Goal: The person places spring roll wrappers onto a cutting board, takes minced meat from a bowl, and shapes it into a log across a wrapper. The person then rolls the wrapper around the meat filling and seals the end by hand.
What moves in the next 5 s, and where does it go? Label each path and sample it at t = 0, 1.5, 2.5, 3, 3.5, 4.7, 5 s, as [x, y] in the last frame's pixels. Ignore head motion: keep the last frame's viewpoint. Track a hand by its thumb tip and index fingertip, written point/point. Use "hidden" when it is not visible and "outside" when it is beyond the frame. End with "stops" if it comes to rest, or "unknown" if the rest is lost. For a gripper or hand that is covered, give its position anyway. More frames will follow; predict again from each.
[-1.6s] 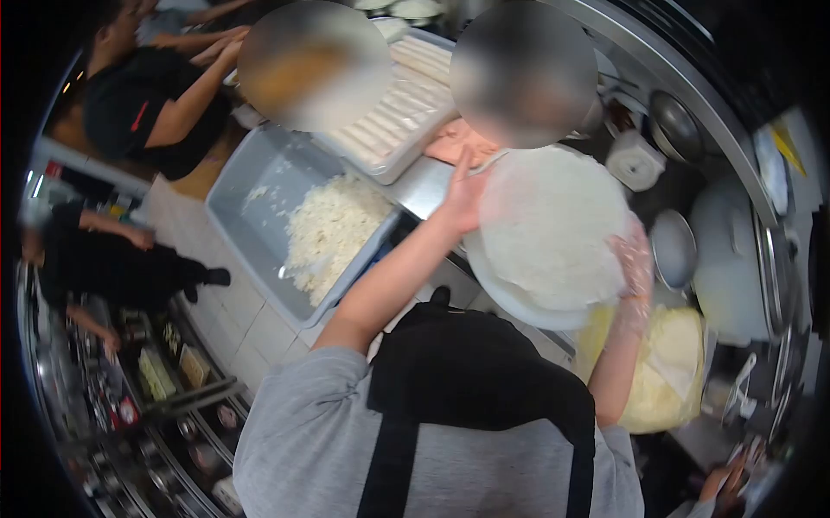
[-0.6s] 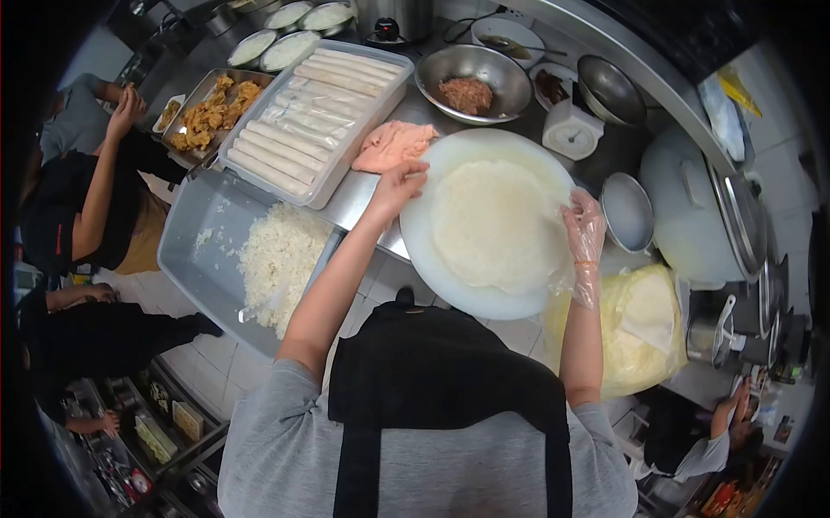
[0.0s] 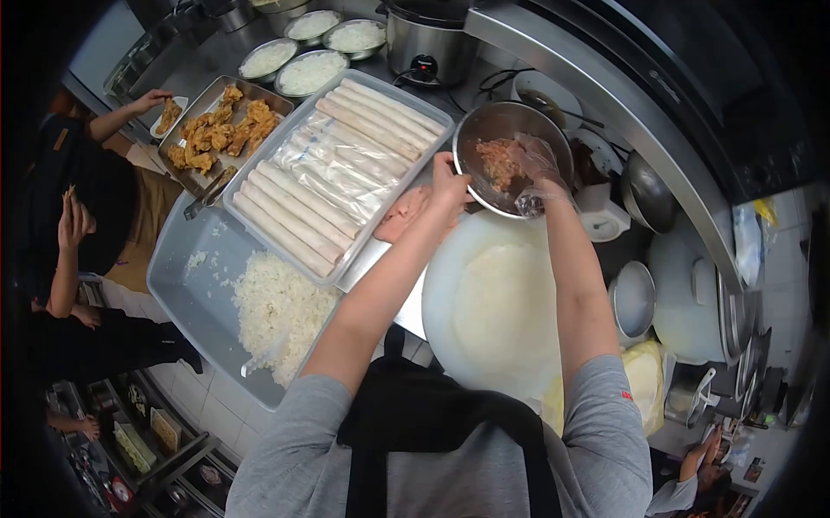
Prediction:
portion of minced meat: [502, 162] [493, 173] [510, 189] [527, 172] hidden [626, 183] [629, 182]
left hand: [471, 177]/[458, 157] [474, 180]/[460, 161] [474, 177]/[460, 158] [487, 171]/[468, 155] [486, 224]/[469, 184] [589, 221]/[591, 191] [571, 287]/[583, 252]
right hand: [512, 151]/[516, 148] [493, 195]/[504, 180] [502, 196]/[509, 189] [539, 160]/[524, 153] [632, 187]/[641, 189] [693, 294]/[685, 284] [653, 215]/[650, 195]

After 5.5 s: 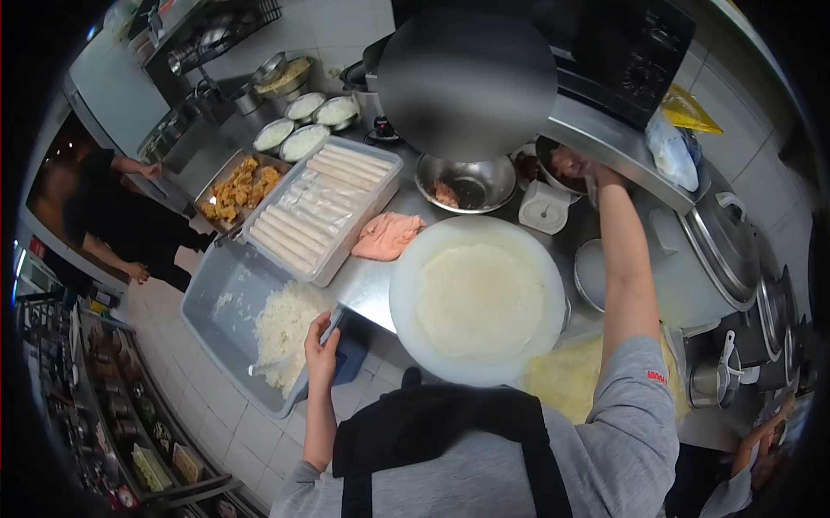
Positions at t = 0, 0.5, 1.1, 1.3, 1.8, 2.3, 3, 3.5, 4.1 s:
portion of minced meat: [565, 162] [609, 195] [473, 294] [470, 301] [467, 304] [463, 302] [463, 303] [457, 299] [444, 295]
left hand: [338, 332]/[329, 313] [365, 312]/[362, 293] [427, 333]/[434, 315] stops
right hand: [568, 136]/[574, 129] [615, 196]/[605, 180] [464, 304]/[470, 284] [460, 316]/[463, 290] [462, 320]/[468, 288] [460, 314]/[460, 289] [462, 314]/[468, 290] [450, 311]/[454, 279] [450, 327]/[440, 290]

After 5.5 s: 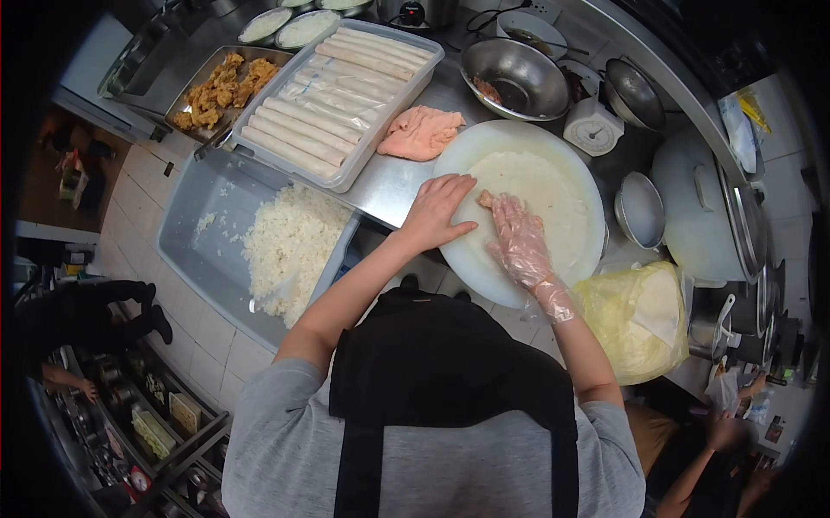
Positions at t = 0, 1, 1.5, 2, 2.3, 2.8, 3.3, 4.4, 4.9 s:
portion of minced meat: [492, 202] [491, 201] [504, 210] [506, 211] stops
left hand: [471, 225]/[474, 182] [470, 231]/[466, 167] stops
right hand: [492, 242]/[502, 199] [490, 210]/[499, 201] [474, 197]/[480, 193] [507, 222]/[515, 206] [508, 226]/[520, 205] [481, 206]/[488, 193] [516, 225]/[523, 213] [530, 233]/[533, 215] [529, 242]/[539, 223]

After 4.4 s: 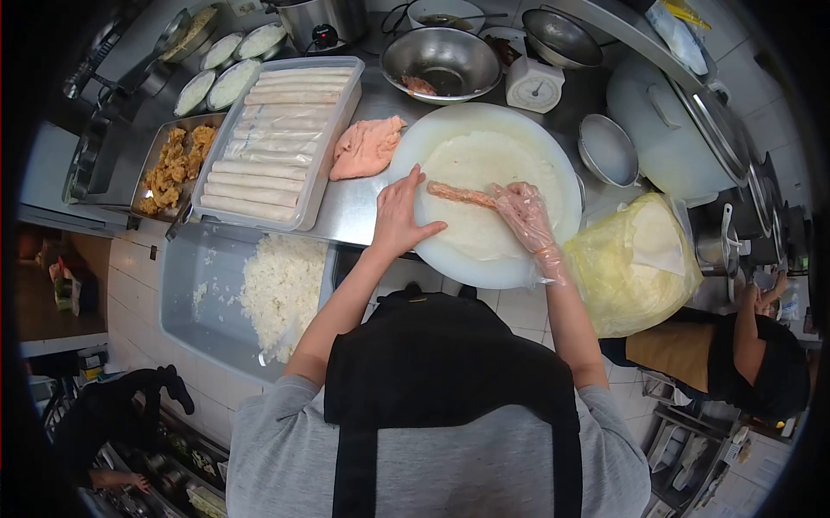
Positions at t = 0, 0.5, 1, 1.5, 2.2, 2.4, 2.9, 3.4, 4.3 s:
right hand: [499, 210]/[498, 191] [503, 219]/[506, 197] [478, 210]/[479, 190] [481, 211]/[484, 189] [508, 221]/[512, 198] [492, 213]/[495, 192] [498, 216]/[501, 194] [517, 215]/[518, 193] [533, 219]/[531, 198]

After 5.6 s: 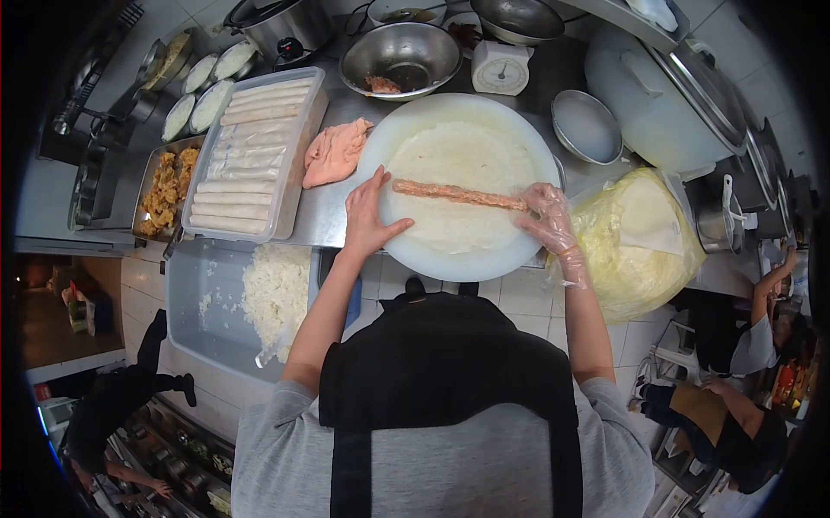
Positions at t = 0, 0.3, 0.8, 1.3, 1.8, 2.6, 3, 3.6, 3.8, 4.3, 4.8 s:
round spring roll wrapper: [460, 186] [460, 186] [460, 186] [460, 186] [460, 186] [468, 170] [460, 160] [461, 161] [463, 162] [453, 162] [456, 169]
portion of minced meat: [459, 194] [457, 193] [458, 196] [460, 197] [458, 193] [472, 190] [464, 176] [460, 180] [461, 180] [450, 182] [460, 183]
right hand: [519, 221]/[522, 192] [505, 216]/[510, 188] [415, 196]/[418, 188] [403, 190]/[408, 181] [509, 209]/[518, 197] [507, 216]/[515, 183] [517, 163]/[524, 150] [515, 200]/[523, 182] [483, 196]/[489, 178] [482, 143]/[492, 145] [478, 141]/[484, 143]

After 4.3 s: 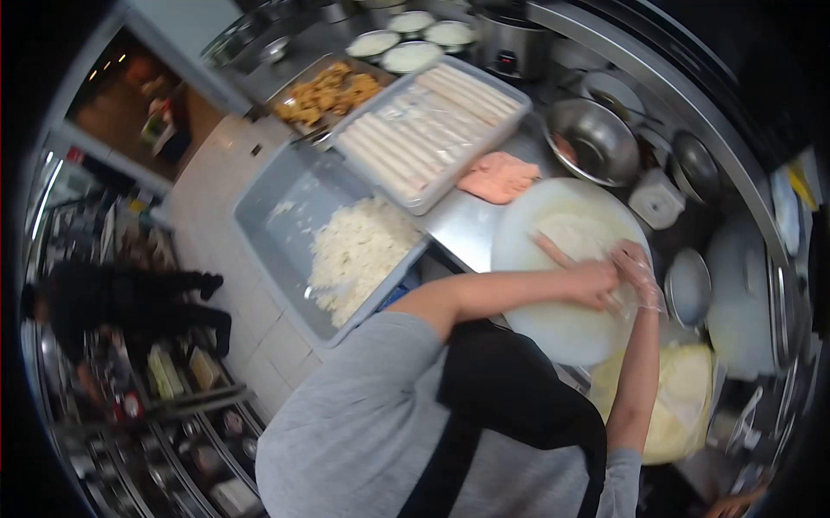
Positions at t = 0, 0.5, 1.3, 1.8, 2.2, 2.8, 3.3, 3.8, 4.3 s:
portion of minced meat: [571, 265] [577, 272] [582, 280] [567, 265] [575, 273] [579, 279] stops
left hand: [596, 309]/[605, 290] [612, 324]/[618, 303] [581, 293]/[586, 277] [547, 260]/[554, 245] [561, 277]/[566, 262] [582, 296]/[588, 282] [593, 307]/[598, 291] [605, 321]/[610, 303] [606, 322]/[613, 308]
right hand: [612, 252]/[617, 259] [610, 248]/[613, 252] [596, 228]/[604, 228] [582, 224]/[589, 227] [588, 231]/[593, 234] [604, 247]/[605, 246] [607, 248]/[607, 249] [608, 246]/[608, 248] [612, 255]/[612, 249]

